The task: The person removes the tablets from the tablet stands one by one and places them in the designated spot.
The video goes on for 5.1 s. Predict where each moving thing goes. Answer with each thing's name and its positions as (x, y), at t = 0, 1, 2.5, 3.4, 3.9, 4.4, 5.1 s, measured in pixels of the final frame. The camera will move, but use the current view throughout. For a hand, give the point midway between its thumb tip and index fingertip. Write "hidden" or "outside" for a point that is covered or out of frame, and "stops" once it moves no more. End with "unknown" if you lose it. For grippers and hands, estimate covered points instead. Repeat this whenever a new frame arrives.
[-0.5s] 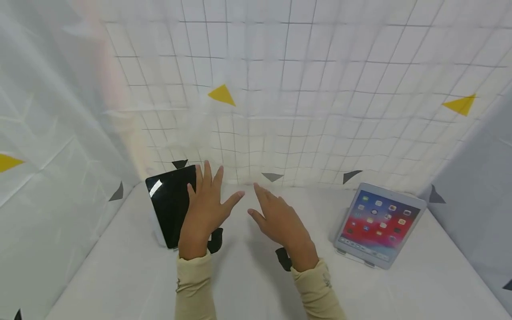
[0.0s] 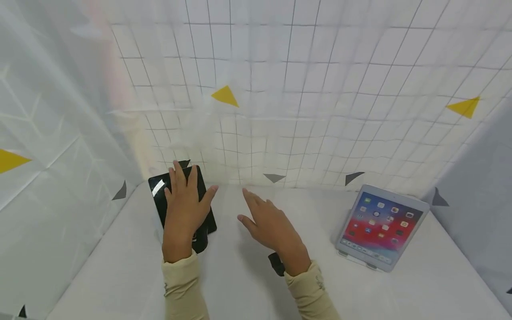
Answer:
black tablet: (183, 206) (183, 206) (184, 204) (194, 203) (200, 204) (209, 205) (233, 214)
left hand: (210, 176) (155, 191) (159, 202) (173, 191) (180, 189) (188, 187) (216, 193)
right hand: (247, 204) (220, 220) (219, 226) (222, 225) (227, 218) (237, 214) (263, 219)

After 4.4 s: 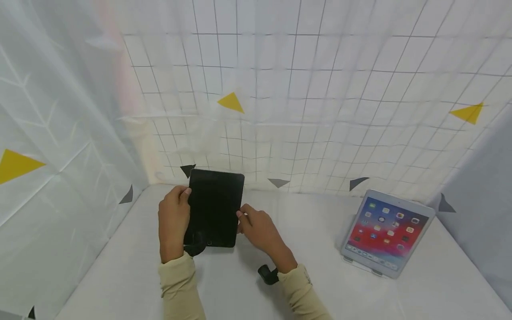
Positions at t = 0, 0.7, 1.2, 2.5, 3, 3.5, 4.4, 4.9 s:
black tablet: (214, 208) (239, 218) (249, 229) (247, 248) stops
left hand: (194, 191) (222, 197) (232, 210) (232, 231) (230, 227) (234, 228) (300, 210) (318, 218)
right hand: (242, 218) (268, 223) (277, 231) (275, 249) (274, 250) (274, 250) (323, 218) (359, 218)

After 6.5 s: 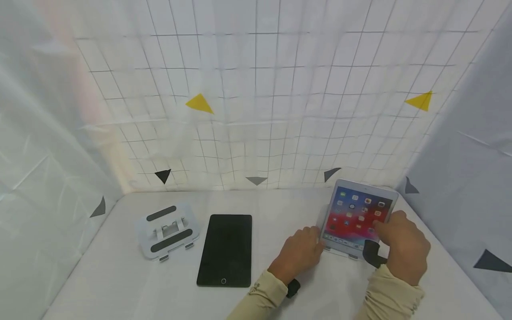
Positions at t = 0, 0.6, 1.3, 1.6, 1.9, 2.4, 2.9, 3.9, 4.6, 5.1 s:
white tablet with colorful screen: (358, 219) (358, 219) (358, 218) (357, 219) (357, 221) (355, 222) (349, 220) (332, 218) (327, 215) (320, 218)
left hand: (327, 238) (333, 240) (325, 243) (324, 245) (326, 245) (327, 232) (324, 222) (310, 217) (304, 212) (301, 215)
right hand: (391, 226) (392, 224) (392, 226) (392, 227) (392, 222) (387, 216) (382, 215) (367, 209) (359, 207) (352, 210)

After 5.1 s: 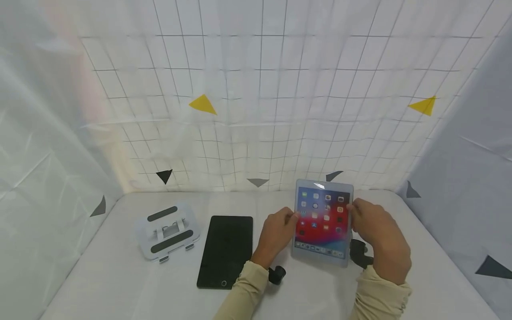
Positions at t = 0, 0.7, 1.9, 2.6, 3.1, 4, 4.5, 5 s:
white tablet with colorful screen: (322, 221) (314, 228) (299, 235) (290, 238) (286, 243) (282, 249) stops
left hand: (303, 217) (297, 219) (282, 225) (275, 225) (272, 229) (265, 238) (263, 241) (262, 242)
right hand: (355, 213) (346, 217) (328, 221) (321, 226) (317, 232) (309, 236) stops

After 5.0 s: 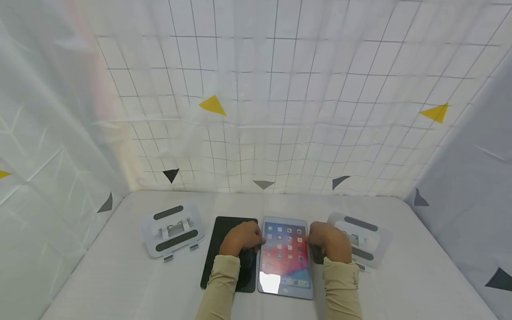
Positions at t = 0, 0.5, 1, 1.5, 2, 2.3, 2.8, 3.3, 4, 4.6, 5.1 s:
left hand: (267, 245) (267, 246) (268, 246) (268, 248) (267, 246) (268, 244) (267, 241) (257, 224) (253, 192) (253, 207) unknown
right hand: (313, 243) (312, 244) (311, 243) (309, 240) (308, 238) (307, 237) (304, 235) (296, 221) (286, 193) (291, 201) (293, 203)

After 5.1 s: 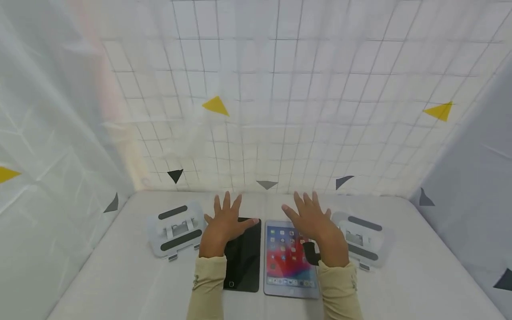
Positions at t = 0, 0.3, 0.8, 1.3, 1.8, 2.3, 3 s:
black tablet: (235, 253) (235, 253) (235, 253) (235, 253) (236, 253) (236, 268) (168, 218)
white tablet with colorful screen: (290, 258) (290, 258) (290, 258) (290, 258) (289, 257) (295, 266) (362, 226)

